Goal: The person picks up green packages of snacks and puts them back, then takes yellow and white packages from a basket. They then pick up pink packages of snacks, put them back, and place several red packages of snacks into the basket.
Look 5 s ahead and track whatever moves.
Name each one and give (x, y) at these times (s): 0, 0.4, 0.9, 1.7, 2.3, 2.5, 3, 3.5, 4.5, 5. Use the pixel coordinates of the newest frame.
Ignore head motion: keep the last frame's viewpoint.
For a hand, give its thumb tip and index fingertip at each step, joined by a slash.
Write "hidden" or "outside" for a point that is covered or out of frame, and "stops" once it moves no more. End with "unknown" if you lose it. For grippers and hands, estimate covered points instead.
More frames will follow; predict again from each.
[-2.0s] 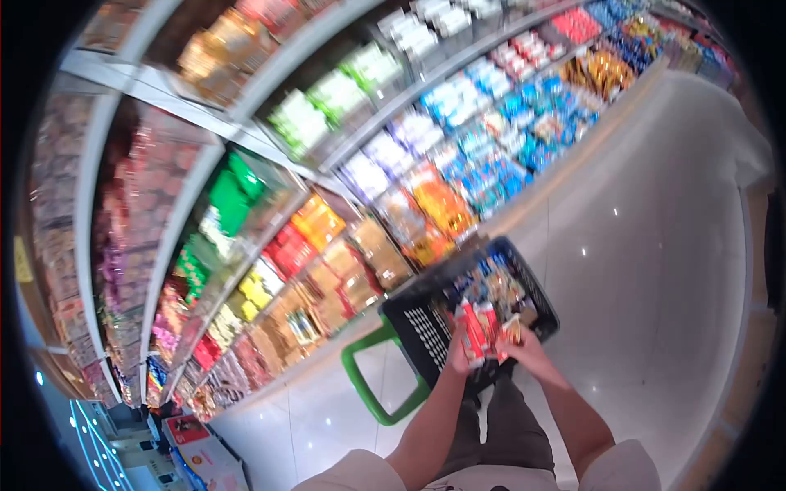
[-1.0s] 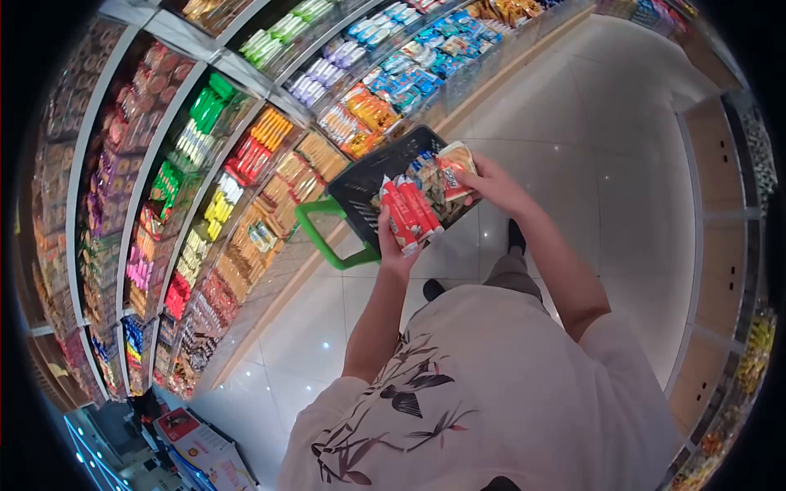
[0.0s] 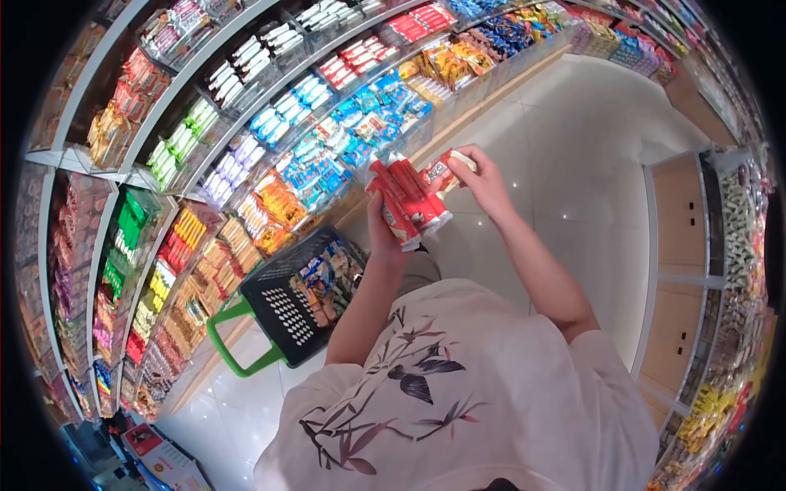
bunch of long red snack packages: (408, 200) (361, 111) (342, 54) (258, 55) (212, 118) (202, 137) (202, 147) (222, 138) (408, 33) (470, 13)
small red and tan snack packet: (443, 173) (399, 89) (372, 45) (285, 22) (94, 93) (104, 97) (116, 92) hidden hidden hidden
left hand: (373, 189)/(400, 167) (333, 106)/(366, 94) (314, 49)/(339, 40) (234, 59)/(261, 43) (194, 131)/(214, 102) (185, 150)/(202, 121) (184, 160)/(201, 133) (206, 147)/(220, 130) (371, 35)/(401, 23) (442, 9)/(459, 6)
right hand: (450, 162)/(451, 156) (414, 74)/(411, 75) (387, 26)/(384, 33) (288, 25)/(282, 22) (100, 84)/(97, 83) (111, 87)/(110, 87) (118, 93)/(120, 84) (128, 97)/(126, 83) (425, 42)/(419, 20) (485, 26)/(487, 4)

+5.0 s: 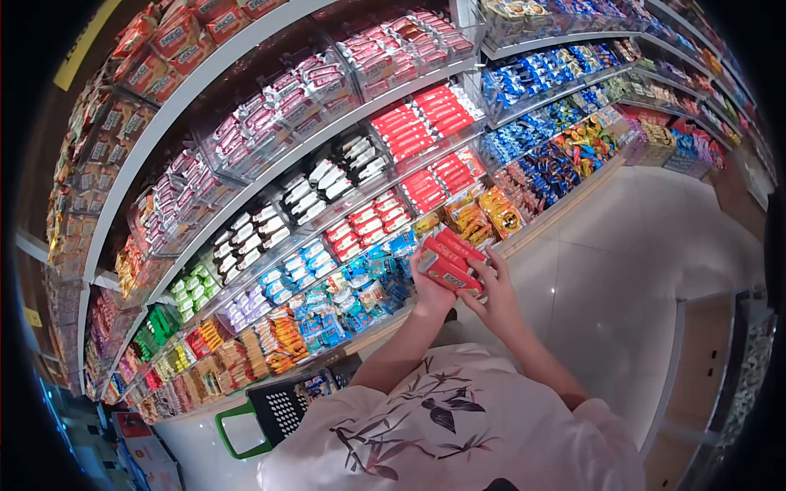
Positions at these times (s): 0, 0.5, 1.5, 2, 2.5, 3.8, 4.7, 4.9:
bunch of long red snack packages: (452, 263) (477, 199) (521, 162) (516, 186) (509, 204) (534, 185) (511, 176) (509, 172)
left hand: (420, 249)/(449, 235) (435, 180)/(467, 177) (483, 159)/(503, 149) (484, 191)/(493, 182) (473, 201)/(493, 189) (523, 172)/(523, 176) (493, 163)/(500, 164) (487, 155)/(504, 157)
right hand: (462, 294)/(474, 257) (490, 229)/(510, 193) (535, 174)/(538, 166) (535, 190)/(530, 178) (532, 206)/(535, 191) (541, 183)/(533, 175) (528, 187)/(515, 163) (523, 183)/(514, 166)

